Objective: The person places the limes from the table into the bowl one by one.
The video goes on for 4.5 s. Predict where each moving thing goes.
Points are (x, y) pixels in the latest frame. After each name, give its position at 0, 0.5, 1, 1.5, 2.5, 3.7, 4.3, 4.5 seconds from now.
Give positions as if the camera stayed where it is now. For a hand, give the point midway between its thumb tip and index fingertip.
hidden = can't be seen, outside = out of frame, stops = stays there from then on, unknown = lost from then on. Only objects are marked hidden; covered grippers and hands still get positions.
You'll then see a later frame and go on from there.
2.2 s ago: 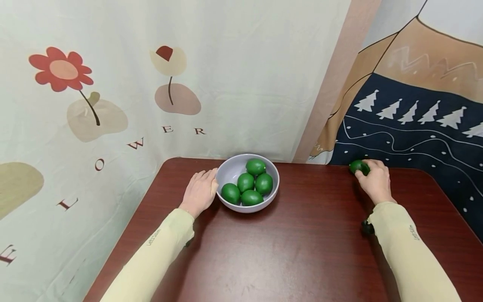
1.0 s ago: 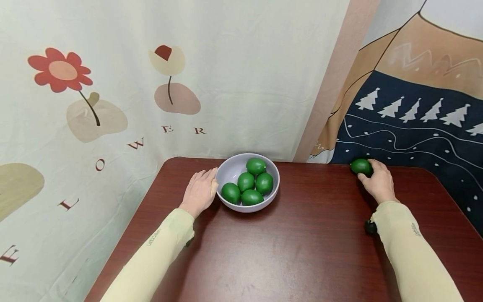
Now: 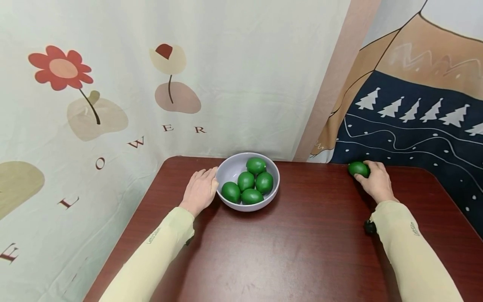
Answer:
green lime: (359, 169) (359, 170) (358, 170) (357, 170) (346, 164) (335, 159) (329, 157) (326, 156)
right hand: (356, 168) (355, 168) (355, 169) (354, 168) (343, 163) (332, 158) (326, 157) (324, 157)

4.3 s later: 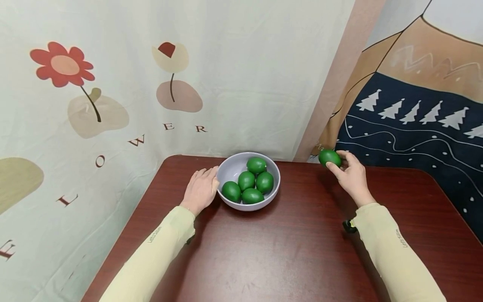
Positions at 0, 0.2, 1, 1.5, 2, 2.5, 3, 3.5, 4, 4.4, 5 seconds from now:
green lime: (330, 158) (327, 157) (317, 156) (307, 156) (298, 156) (290, 155) (279, 155) (267, 158) (258, 161) (253, 163) (246, 166)
right hand: (327, 158) (324, 158) (313, 157) (304, 156) (295, 156) (287, 155) (275, 154) (263, 156) (254, 159) (247, 162) (240, 165)

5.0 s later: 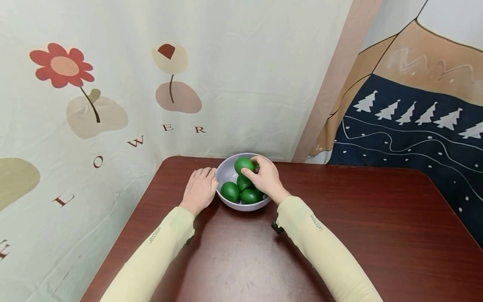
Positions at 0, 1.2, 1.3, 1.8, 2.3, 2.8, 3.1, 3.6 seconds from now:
green lime: (244, 166) (234, 170) (233, 170) stops
right hand: (239, 166) (228, 167) (227, 167) (225, 167) (224, 168) (225, 167) (227, 165) unknown

